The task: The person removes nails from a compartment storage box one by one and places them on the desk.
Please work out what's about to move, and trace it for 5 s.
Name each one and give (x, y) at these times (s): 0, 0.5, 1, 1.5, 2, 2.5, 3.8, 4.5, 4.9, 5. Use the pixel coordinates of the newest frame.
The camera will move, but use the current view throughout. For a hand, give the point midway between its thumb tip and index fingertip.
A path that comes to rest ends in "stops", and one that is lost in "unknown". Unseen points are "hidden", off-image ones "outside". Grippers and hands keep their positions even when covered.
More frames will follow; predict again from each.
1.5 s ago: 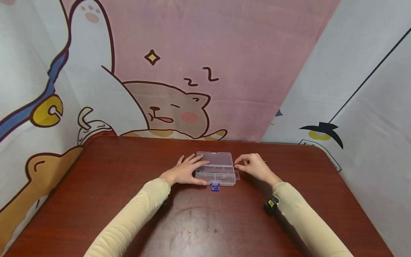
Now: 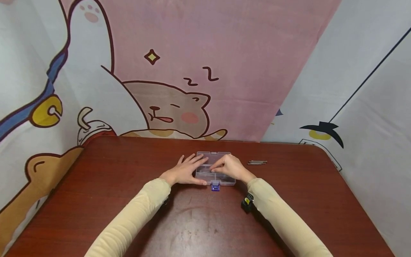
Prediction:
thin silver nail: hidden hidden hidden (212, 170) (213, 169) (219, 169) (245, 161) (252, 158) stops
right hand: (215, 171) (214, 172) (214, 171) (215, 171) (216, 170) (223, 171) (249, 161) (256, 158) stops

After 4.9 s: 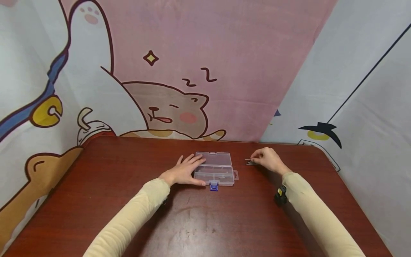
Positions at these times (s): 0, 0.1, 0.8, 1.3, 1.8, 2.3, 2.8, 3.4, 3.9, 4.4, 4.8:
right hand: (256, 159) (257, 159) (258, 161) (249, 161) (236, 165) (224, 167) (215, 168) (210, 169) stops

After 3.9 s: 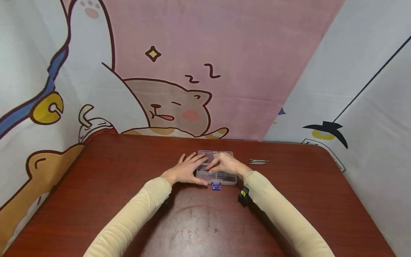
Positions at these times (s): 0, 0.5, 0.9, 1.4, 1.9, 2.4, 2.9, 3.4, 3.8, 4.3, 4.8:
thin silver nail: hidden hidden hidden hidden hidden (209, 168) (210, 165) (216, 165) (223, 165) (232, 166) (244, 168)
right hand: (212, 171) (212, 171) (211, 171) (212, 171) (212, 170) (212, 171) (213, 167) (221, 166) (228, 167) (238, 168) (250, 168)

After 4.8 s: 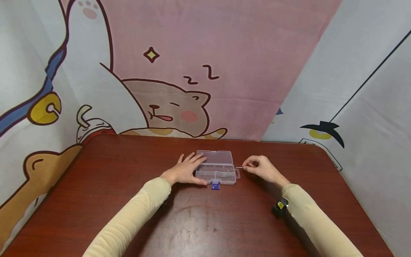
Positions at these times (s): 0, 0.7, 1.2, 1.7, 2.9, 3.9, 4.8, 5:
thin silver nail: (243, 168) (255, 164) (256, 162) hidden (258, 163) stops
right hand: (248, 168) (260, 165) (261, 164) (253, 165) (229, 172) stops

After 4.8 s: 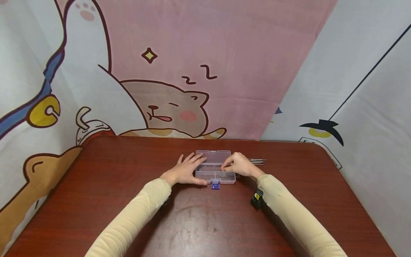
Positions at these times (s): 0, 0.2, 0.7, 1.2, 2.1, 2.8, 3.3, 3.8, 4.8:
thin silver nail: hidden (223, 170) (224, 165) (232, 163) (251, 162) (257, 164) (257, 165) (257, 165) hidden
right hand: (226, 171) (226, 171) (228, 165) (236, 164) (255, 162) (263, 163) (264, 165) (261, 163) (241, 169)

